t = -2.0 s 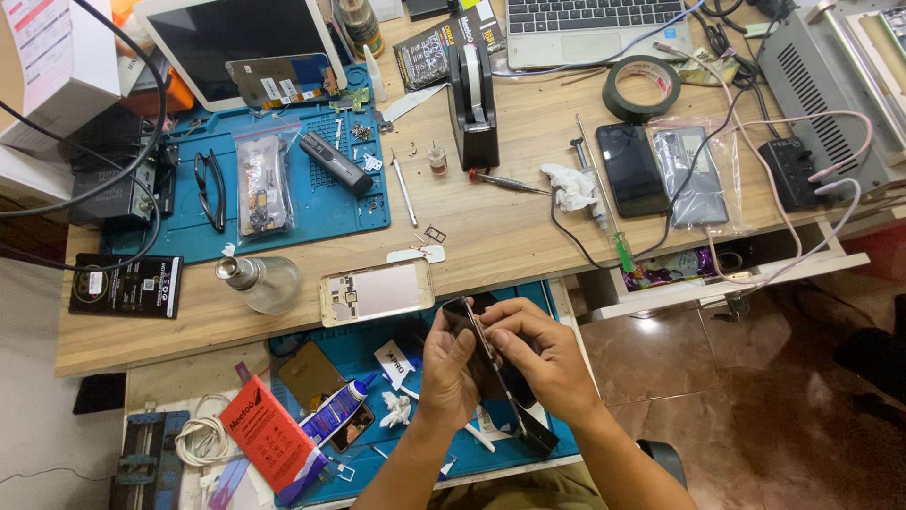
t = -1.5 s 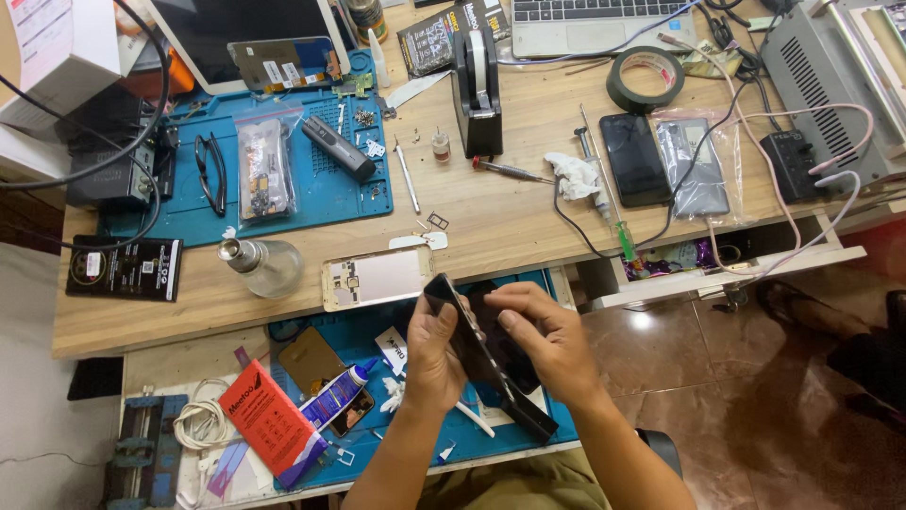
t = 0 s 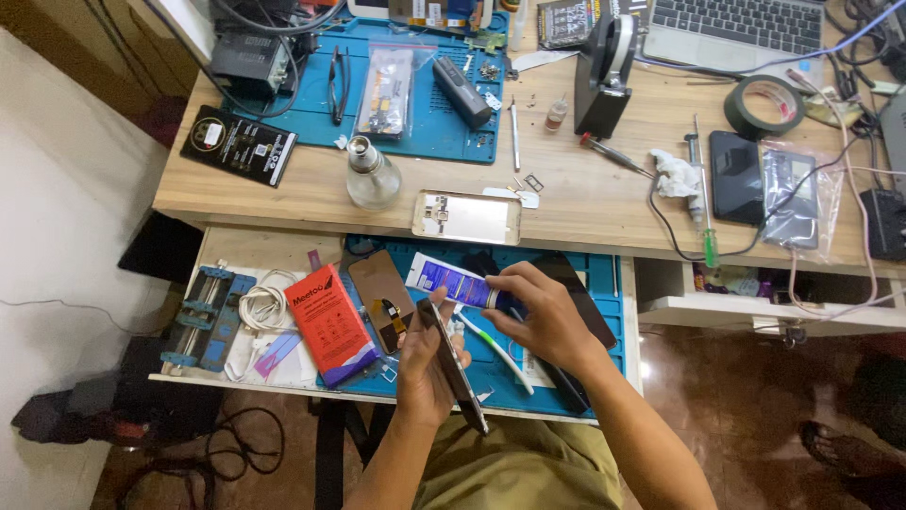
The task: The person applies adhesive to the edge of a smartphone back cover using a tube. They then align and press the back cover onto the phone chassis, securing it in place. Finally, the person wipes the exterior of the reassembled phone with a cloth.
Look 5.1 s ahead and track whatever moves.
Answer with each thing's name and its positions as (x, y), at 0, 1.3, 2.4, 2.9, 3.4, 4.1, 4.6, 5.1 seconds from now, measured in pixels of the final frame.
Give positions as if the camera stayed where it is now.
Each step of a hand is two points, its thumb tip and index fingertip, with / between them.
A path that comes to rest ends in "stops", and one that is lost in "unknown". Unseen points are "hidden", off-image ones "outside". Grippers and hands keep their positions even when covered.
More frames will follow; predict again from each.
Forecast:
black smartphone with exposed chassis: (453, 366) (512, 308) (483, 299) (539, 278) (529, 259) (518, 253) stops
blue and white adhesive tube: (453, 283) (532, 241) (497, 235) (571, 203) (662, 253) (637, 272) (628, 270) (628, 266)
left hand: (433, 329)/(438, 292) (530, 269)/(535, 220) (475, 261)/(493, 217) (560, 247)/(567, 202) (529, 217)/(525, 200) (524, 229)/(514, 216) stops
right hand: (484, 315)/(485, 281) (537, 290)/(532, 250) (513, 310)/(503, 309) (556, 244)/(554, 247) (599, 256)/(604, 237) (581, 271)/(588, 250) (574, 268)/(580, 247) (578, 261)/(578, 246)

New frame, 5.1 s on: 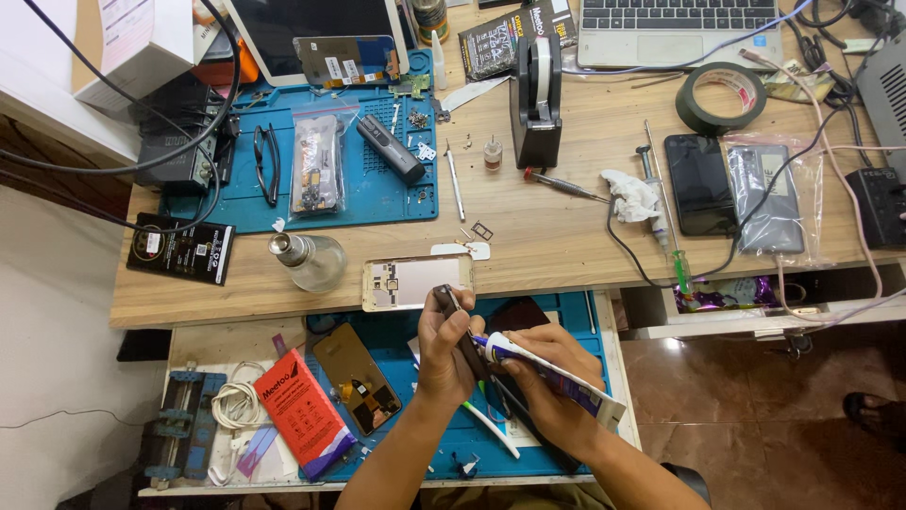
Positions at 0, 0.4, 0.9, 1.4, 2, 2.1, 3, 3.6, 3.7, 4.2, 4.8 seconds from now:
black smartphone with exposed chassis: (463, 337) (466, 336) (467, 336) (469, 337) (469, 338) (469, 338) (473, 340) (477, 341) stops
left hand: (463, 315)/(455, 298) (459, 308)/(460, 295) (459, 309)/(461, 294) (460, 308)/(462, 296) (461, 309)/(462, 296) (461, 308)/(463, 298) (467, 310)/(462, 295) (472, 310)/(473, 299) stops

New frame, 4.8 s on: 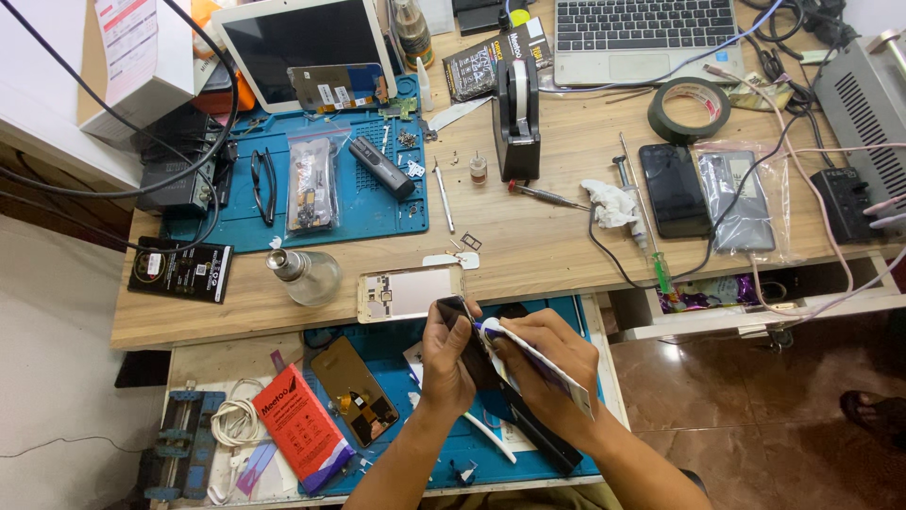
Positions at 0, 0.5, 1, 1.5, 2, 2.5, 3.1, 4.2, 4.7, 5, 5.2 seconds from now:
black smartphone with exposed chassis: (470, 347) (473, 348) (473, 349) (472, 350) (470, 349) (472, 349) (470, 348) (366, 492) (321, 491) (340, 471) (368, 461)
blue and white adhesive tube: (538, 363) (540, 362) (549, 356) (549, 351) (540, 353) (540, 355) (541, 358) (353, 403) (317, 424) (329, 400) (360, 392)
left hand: (465, 319)/(466, 307) (467, 319)/(470, 309) (467, 320)/(472, 309) (464, 319)/(469, 310) (463, 318)/(466, 310) (466, 320)/(469, 310) (464, 321)/(467, 309) (334, 477)/(361, 396) (263, 478)/(300, 401) (283, 455)/(321, 382) (309, 443)/(345, 371)
right hand: (500, 341)/(501, 328) (500, 341)/(501, 328) (510, 338)/(508, 326) (505, 338)/(503, 327) (500, 338)/(498, 323) (500, 337)/(496, 324) (501, 341)/(496, 329) (377, 424)/(369, 376) (462, 373)/(459, 375) (457, 396)/(456, 395) (461, 412)/(441, 407)

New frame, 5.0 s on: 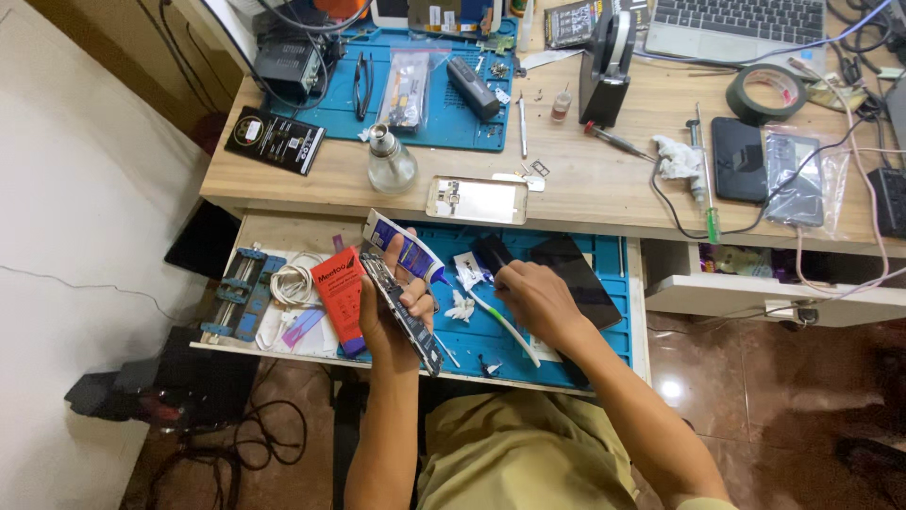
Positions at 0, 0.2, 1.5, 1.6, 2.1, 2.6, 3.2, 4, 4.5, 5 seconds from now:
black smartphone with exposed chassis: (401, 310) (426, 308) (449, 316) (449, 315) (443, 315) (443, 316) (446, 317) (461, 328) (476, 333) (470, 330)
blue and white adhesive tube: (405, 248) (432, 247) (454, 252) (454, 252) (450, 251) (451, 252) (453, 252) (464, 258) stops
left hand: (361, 277)/(398, 235) (386, 272)/(420, 231) (407, 278)/(441, 234) (407, 279)/(439, 235) (402, 278)/(437, 235) (399, 280)/(428, 236) (405, 278)/(441, 235) (424, 288)/(453, 242) (437, 291)/(449, 247) (432, 291)/(441, 250)

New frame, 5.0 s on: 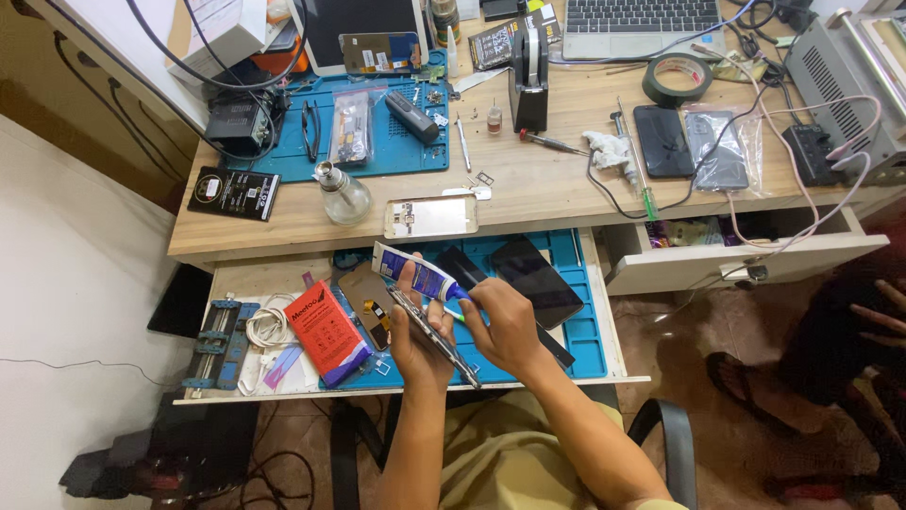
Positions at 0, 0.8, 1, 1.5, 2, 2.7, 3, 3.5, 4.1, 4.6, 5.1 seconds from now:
black smartphone with exposed chassis: (435, 337) (421, 337) (420, 340) (416, 340) (475, 342) (485, 345) (483, 345) (483, 343) (480, 344) stops
blue and white adhesive tube: (418, 273) (401, 278) (409, 279) (437, 289) stops
left hand: (390, 305)/(397, 266) (374, 307)/(388, 264) (382, 311)/(391, 276) (377, 308)/(379, 286) (464, 308)/(458, 289) (476, 317)/(476, 293) (469, 327)/(476, 293) (469, 322)/(475, 294) (473, 331)/(474, 295) (476, 331)/(479, 297) (480, 320)/(480, 301)
right hand: (462, 296)/(466, 305) (441, 308)/(445, 286) (452, 296)/(453, 290) (469, 299)/(466, 292) (486, 355)/(485, 317) (495, 358)/(490, 328) (493, 360)/(490, 330) (491, 361)/(490, 333) (490, 361)/(487, 334) (490, 364)/(486, 340) (488, 373)/(486, 345)

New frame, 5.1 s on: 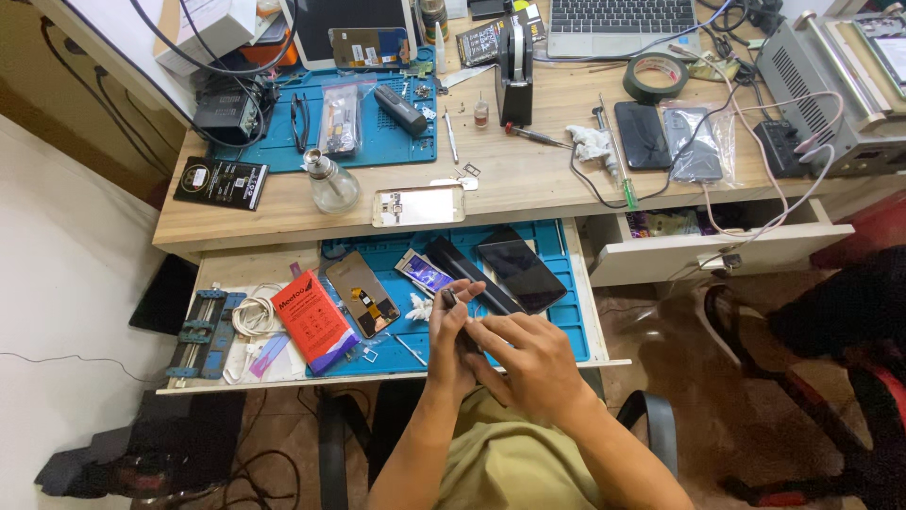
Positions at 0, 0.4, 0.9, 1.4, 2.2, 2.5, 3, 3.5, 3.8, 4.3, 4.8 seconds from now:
black smartphone with exposed chassis: (463, 333) (464, 331) (465, 333) (461, 327) (473, 301) (478, 295) (478, 299) (495, 316) (495, 330) (501, 344) (502, 345)
left hand: (464, 304)/(464, 288) (458, 294)/(466, 277) (463, 299)/(469, 287) (458, 299)/(460, 286) (451, 294)/(435, 259) (450, 298)/(433, 253) (484, 312)/(471, 266) (477, 296)/(475, 256) (481, 300)/(488, 263) (495, 310)/(513, 280) (495, 310)/(512, 280)
right hand: (470, 351)/(468, 324) (466, 355)/(472, 328) (470, 354)/(471, 332) (478, 344)/(471, 323) (504, 338)/(489, 320) (512, 336)/(495, 320) (509, 336)/(486, 322) (487, 355)/(492, 311) (519, 311)/(507, 297) (508, 335)/(493, 323) (515, 333)/(498, 323)

